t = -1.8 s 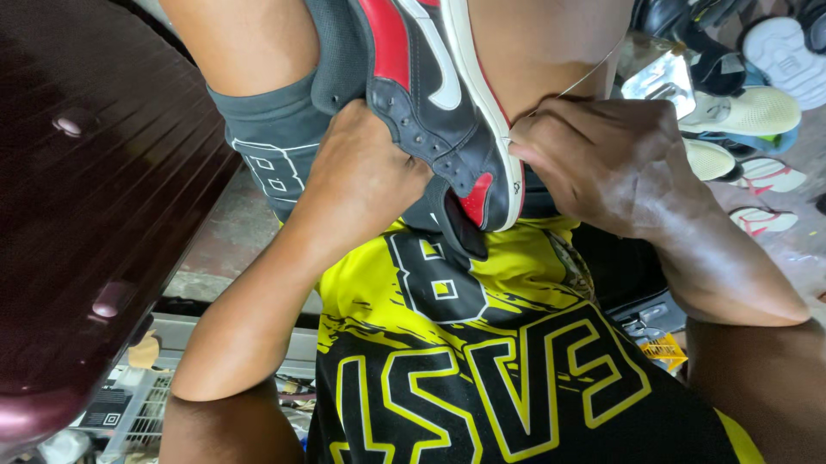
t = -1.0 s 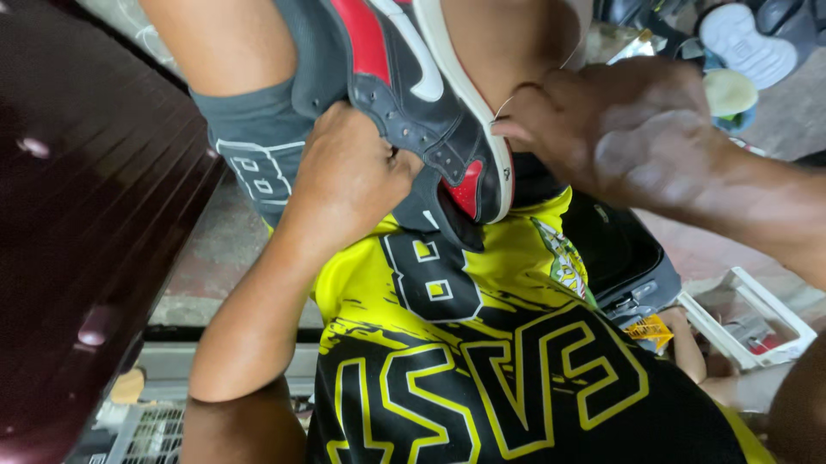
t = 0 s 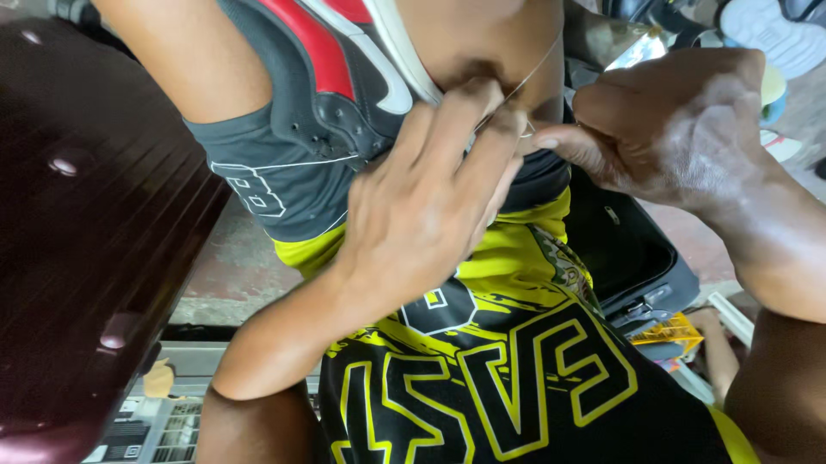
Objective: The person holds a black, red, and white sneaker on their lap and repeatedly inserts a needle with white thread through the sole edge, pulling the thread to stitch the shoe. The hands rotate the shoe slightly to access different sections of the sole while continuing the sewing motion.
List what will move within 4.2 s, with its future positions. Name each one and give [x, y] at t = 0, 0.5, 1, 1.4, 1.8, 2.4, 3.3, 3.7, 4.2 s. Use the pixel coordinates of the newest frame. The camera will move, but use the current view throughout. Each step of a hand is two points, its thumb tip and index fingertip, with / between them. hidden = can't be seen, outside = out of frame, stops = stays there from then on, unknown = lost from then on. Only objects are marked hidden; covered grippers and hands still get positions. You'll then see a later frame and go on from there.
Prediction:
black, red and white sneaker: [361, 71] [358, 58] [363, 75] [359, 69] [362, 73] [386, 93] [382, 92] [381, 94] [371, 74]
stitching awl needle: [532, 134] [501, 155] [499, 134] [504, 137] [508, 139] [515, 143] [527, 133] [533, 129] [480, 130]
white thread: [516, 90] [498, 107] [479, 124] [498, 117] [516, 110] [355, 172] [490, 124] [505, 143] [542, 70]
left hand: [497, 173]/[494, 129] [447, 135]/[455, 81] [502, 188]/[488, 36] [508, 194]/[472, 27] [496, 181]/[476, 53] [312, 189]/[267, 235] [391, 161]/[376, 160] [379, 175]/[371, 168] [404, 163]/[393, 154]
right hand: [545, 142]/[626, 139] [493, 166]/[505, 134] [499, 147]/[505, 146] unknown

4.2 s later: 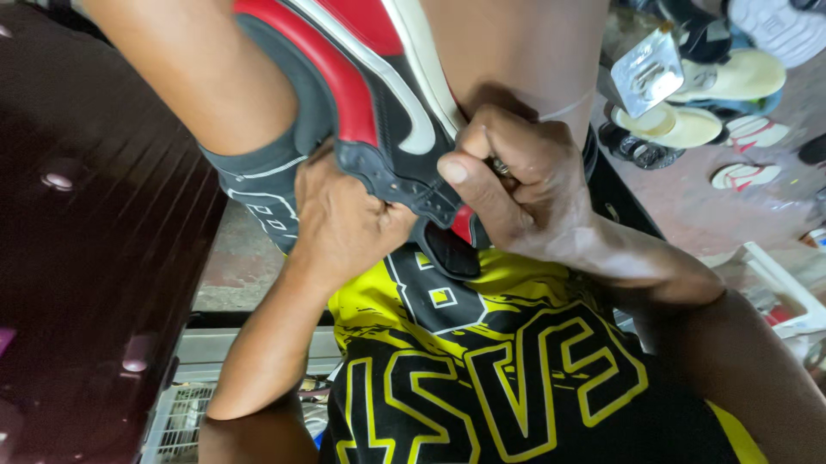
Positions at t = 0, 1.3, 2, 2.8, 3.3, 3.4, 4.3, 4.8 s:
black, red and white sneaker: [385, 97] [384, 105] [375, 110] [333, 109] [333, 115] [337, 113] [373, 129] [372, 132]
stitching awl needle: [498, 165] [485, 167] [483, 179] [462, 195] [464, 191] [463, 191] [488, 165] [503, 168]
white thread: [561, 111] [538, 130] [520, 125] [520, 125] [520, 125] [520, 125] [520, 125] [341, 218]
left hand: [417, 184]/[407, 176] [415, 185]/[407, 147] [411, 184]/[404, 171] [375, 185]/[365, 151] [375, 181]/[360, 141] [377, 182]/[359, 138] [335, 205]/[308, 184] [289, 197]/[298, 198]
right hand: [450, 162]/[486, 183] [530, 176]/[498, 158] [500, 203]/[475, 164] [467, 214]/[483, 195] [466, 216]/[483, 193] [466, 214]/[481, 191] [466, 162]/[480, 157] [459, 164]/[479, 161]

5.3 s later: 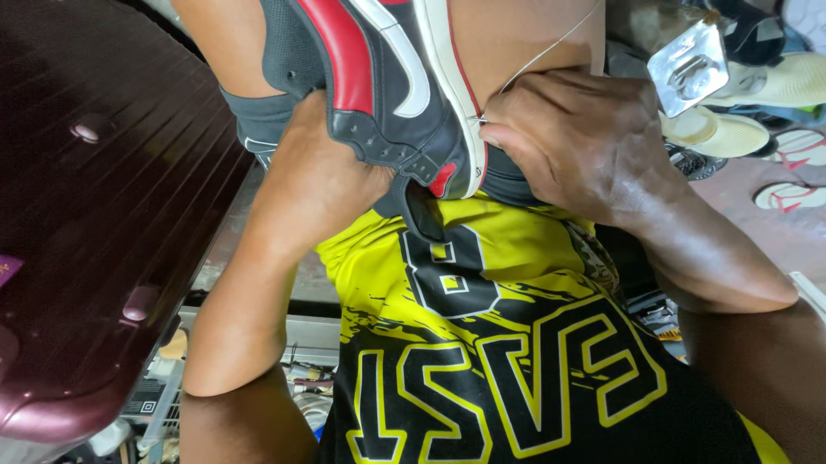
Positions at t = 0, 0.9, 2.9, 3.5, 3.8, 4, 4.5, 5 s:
black, red and white sneaker: [387, 75] [394, 68] [371, 42] [380, 50] [379, 55] [383, 53] [385, 67] [377, 73]
stitching awl needle: [488, 120] [572, 93] hidden [571, 148] [510, 142] [509, 137] [548, 134] [595, 129]
white thread: [536, 61] [515, 95] [527, 59] [519, 121] [315, 141] [228, 129] [498, 118] [507, 136]
left hand: [392, 151]/[403, 116] [384, 142]/[392, 110] [501, 175]/[450, 0] [339, 163]/[312, 145] [266, 150]/[236, 215] [123, 120]/[127, 183] [387, 148]/[387, 115] [385, 166]/[394, 127]
right hand: [483, 133]/[504, 114] [556, 105]/[627, 83] [691, 81]/[682, 43] [533, 177]/[538, 100] [441, 168]/[472, 93] [441, 165]/[474, 88] [502, 203]/[526, 73] [529, 142]/[551, 150]

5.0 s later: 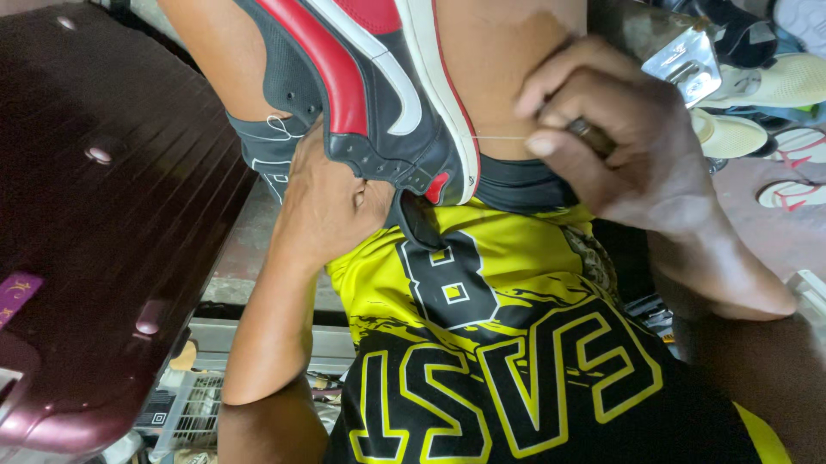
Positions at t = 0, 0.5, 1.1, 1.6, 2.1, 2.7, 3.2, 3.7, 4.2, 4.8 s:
black, red and white sneaker: [378, 84] [376, 84] [380, 73] [312, 102] [306, 117] [366, 103] [382, 87] [609, 44] [688, 16] [423, 75]
stitching awl needle: [581, 129] [509, 124] [616, 114] [559, 97] [467, 169] [461, 143] hidden hidden hidden [581, 94]
white thread: [501, 138] [565, 72] [512, 119] [482, 152] [523, 89] [523, 89] [454, 136] [392, 179] [391, 223] [305, 156]
left hand: [388, 169]/[395, 133] [400, 182]/[391, 133] [430, 171]/[413, 138] [372, 184]/[361, 154] [365, 187]/[353, 159] [415, 164]/[407, 153] [381, 174]/[372, 162] [376, 210]/[316, 135] [308, 296]/[319, 287] [382, 192]/[366, 146]
right hand: [521, 143]/[542, 150] [473, 128]/[507, 146] [666, 70]/[585, 95] [573, 107]/[559, 79] [497, 169]/[473, 154] [505, 166]/[473, 145] [479, 128]/[488, 131] [667, 26]/[693, 27] outside [550, 84]/[559, 89]

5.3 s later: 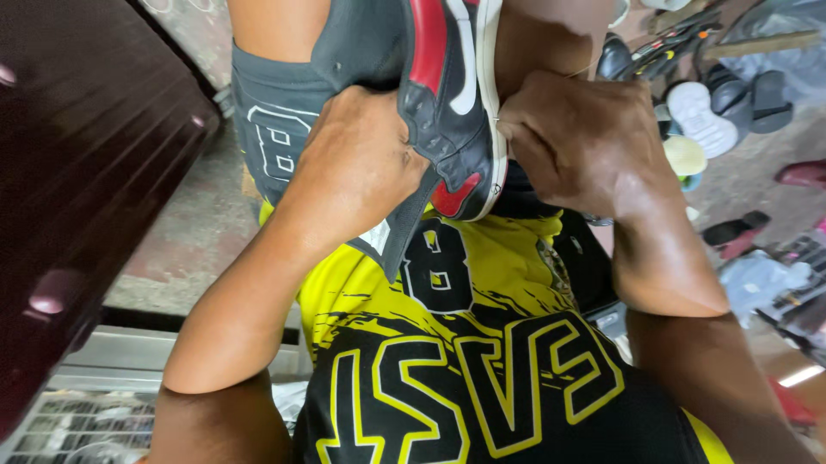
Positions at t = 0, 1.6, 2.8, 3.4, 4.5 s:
black, red and white sneaker: [436, 84] [482, 35] [462, 41] [433, 61] [425, 65]
stitching awl needle: [501, 121] [546, 155] hidden [594, 140] [545, 135]
white thread: [574, 73] hidden [534, 108] [536, 119] [511, 115]
left hand: [418, 143]/[411, 133] [542, 138]/[560, 117] [537, 174]/[584, 18] [394, 143]/[381, 135] [411, 149]/[416, 134]
right hand: [506, 119]/[515, 123] [529, 180]/[572, 147] [675, 85]/[692, 55] [556, 173]/[572, 90] [466, 162]/[502, 83]

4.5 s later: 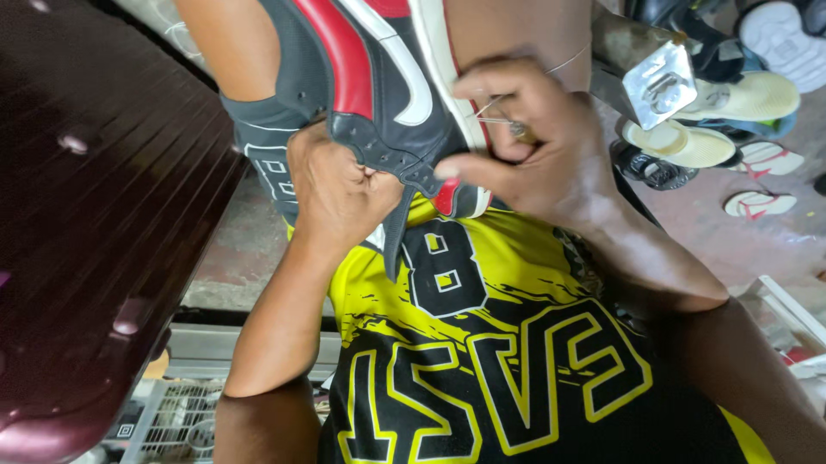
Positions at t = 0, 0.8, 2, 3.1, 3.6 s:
black, red and white sneaker: [387, 80] [385, 80] [388, 59] [383, 78] [390, 81]
stitching awl needle: [516, 129] [533, 129] hidden [484, 140] [488, 136]
white thread: [488, 110] [501, 129] [487, 127] [535, 84] [535, 84]
left hand: [394, 159]/[395, 145] [314, 135]/[300, 174] [376, 141]/[360, 139] [432, 158]/[418, 159] [438, 161]/[427, 146]
right hand: [443, 167]/[461, 85] [488, 164]/[504, 110] [508, 78]/[518, 121] [536, 153]/[500, 136] [539, 160]/[511, 128]

